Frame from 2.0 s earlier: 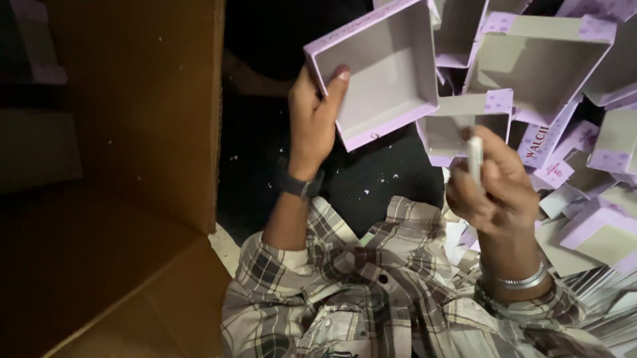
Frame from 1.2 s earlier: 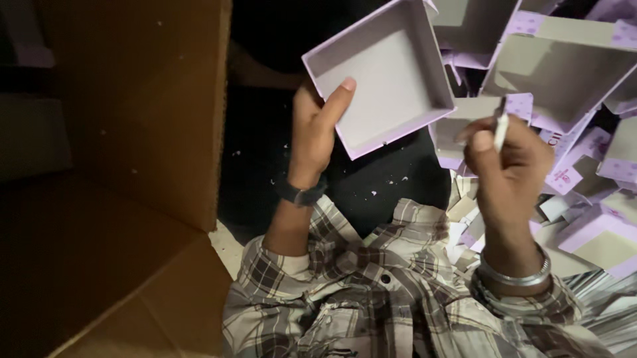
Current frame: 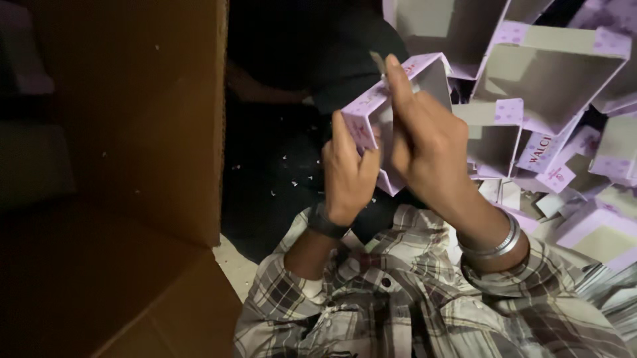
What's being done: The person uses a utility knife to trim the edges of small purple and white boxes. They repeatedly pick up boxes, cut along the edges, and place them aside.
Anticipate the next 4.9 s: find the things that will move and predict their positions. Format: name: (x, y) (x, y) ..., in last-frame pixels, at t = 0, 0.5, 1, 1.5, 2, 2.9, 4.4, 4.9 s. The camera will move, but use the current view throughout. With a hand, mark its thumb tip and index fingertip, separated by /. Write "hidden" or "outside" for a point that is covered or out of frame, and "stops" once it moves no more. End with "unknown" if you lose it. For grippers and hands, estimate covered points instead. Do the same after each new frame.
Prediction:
white utility knife: (387, 85) (396, 118) (405, 123) (414, 128) (403, 116) (545, 78) (484, 131) (462, 151)
small purple and white box: (396, 117) (403, 120) (406, 117) (400, 121) (404, 122) (402, 139) hidden hidden
left hand: (374, 134)/(351, 106) (376, 126)/(362, 108) (377, 129)/(362, 113) (377, 126)/(363, 111) (378, 128)/(364, 112) (372, 141)/(374, 116) outside outside
right hand: (412, 112)/(406, 56) (410, 153)/(400, 105) (403, 150)/(392, 100) (418, 147)/(409, 103) (412, 147)/(406, 96) (525, 111)/(525, 83) (454, 137)/(448, 122) (443, 162)/(437, 146)

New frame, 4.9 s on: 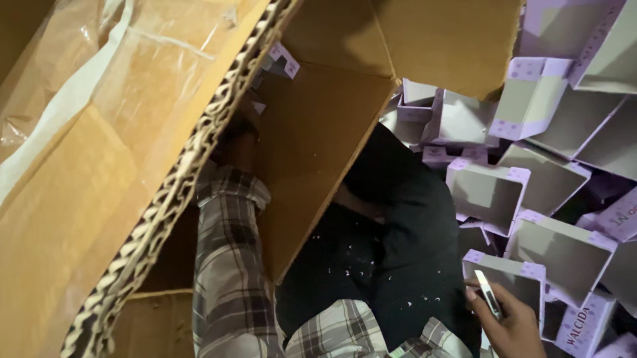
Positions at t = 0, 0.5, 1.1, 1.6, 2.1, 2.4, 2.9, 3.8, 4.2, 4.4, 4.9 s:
white utility knife: (488, 294) (519, 252) (477, 270) (445, 268) (466, 277) (449, 298) (454, 298) (442, 290) (469, 256) (464, 250) (451, 236)
small purple and white box: hidden (444, 165) (439, 214) (440, 225) (441, 228) (442, 226) (443, 224) (442, 232) (447, 254) (450, 257) (445, 255)
left hand: (329, 113)/(319, 100) (406, 202)/(397, 182) (412, 213)/(408, 201) (415, 222)/(407, 215) (416, 224)/(406, 211) (415, 224)/(405, 209) (417, 224)/(407, 210) (417, 225)/(407, 213) (427, 250)/(418, 233) (427, 261)/(421, 243) (429, 259)/(419, 239)
right hand: (469, 297)/(467, 283) (496, 249)/(501, 221) (479, 266)/(484, 240) (444, 286)/(443, 248) (461, 301)/(464, 260) (452, 324)/(452, 282) (449, 326)/(447, 273) (450, 312)/(448, 271) (469, 281)/(471, 238) (443, 251)/(443, 202) (456, 255)/(457, 208)

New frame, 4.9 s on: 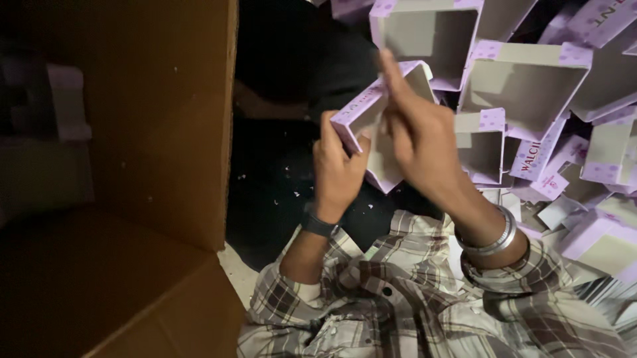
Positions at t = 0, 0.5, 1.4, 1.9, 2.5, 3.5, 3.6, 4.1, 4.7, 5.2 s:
white utility knife: (384, 97) (381, 117) (393, 117) (384, 111) (381, 106) (477, 114) (438, 130) (431, 141) (473, 168) (436, 152)
small purple and white box: (383, 121) (389, 122) (389, 122) (392, 121) (392, 123) (391, 139) (392, 148) (401, 178) (406, 179) (406, 194)
left hand: (367, 133)/(349, 115) (367, 131)/(350, 114) (368, 131)/(352, 115) (369, 132)/(352, 113) (367, 134)/(353, 117) (366, 140)/(357, 126) (370, 146)/(358, 132) (371, 170)/(370, 140) (385, 171)/(375, 150) (371, 186)/(375, 155)
right hand: (395, 119)/(382, 56) (399, 152)/(379, 94) (405, 144)/(393, 93) (398, 148)/(387, 93) (396, 146)/(384, 86) (452, 122)/(453, 87) (424, 134)/(423, 109) (422, 155)/(407, 136) (449, 183)/(448, 163) (432, 168)/(424, 142)

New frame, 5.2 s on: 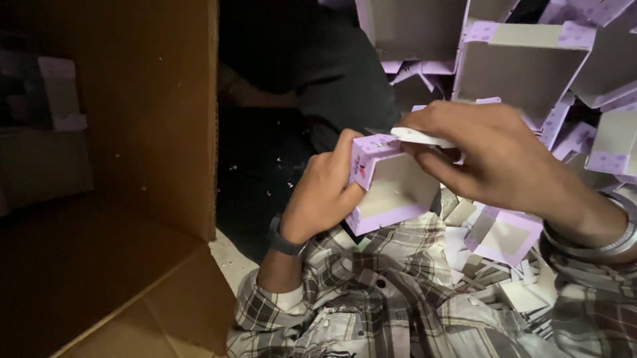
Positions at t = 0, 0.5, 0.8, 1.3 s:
white utility knife: (420, 137) (442, 152) (551, 137) (519, 147)
small purple and white box: (393, 182) (404, 194) (392, 186) (418, 174)
left hand: (357, 175)/(360, 142) (362, 170)/(358, 142) (354, 165)/(341, 142) (373, 166)/(362, 148)
right hand: (418, 155)/(406, 128) (457, 173)/(436, 152) (568, 137)/(600, 138) (500, 185)/(486, 134)

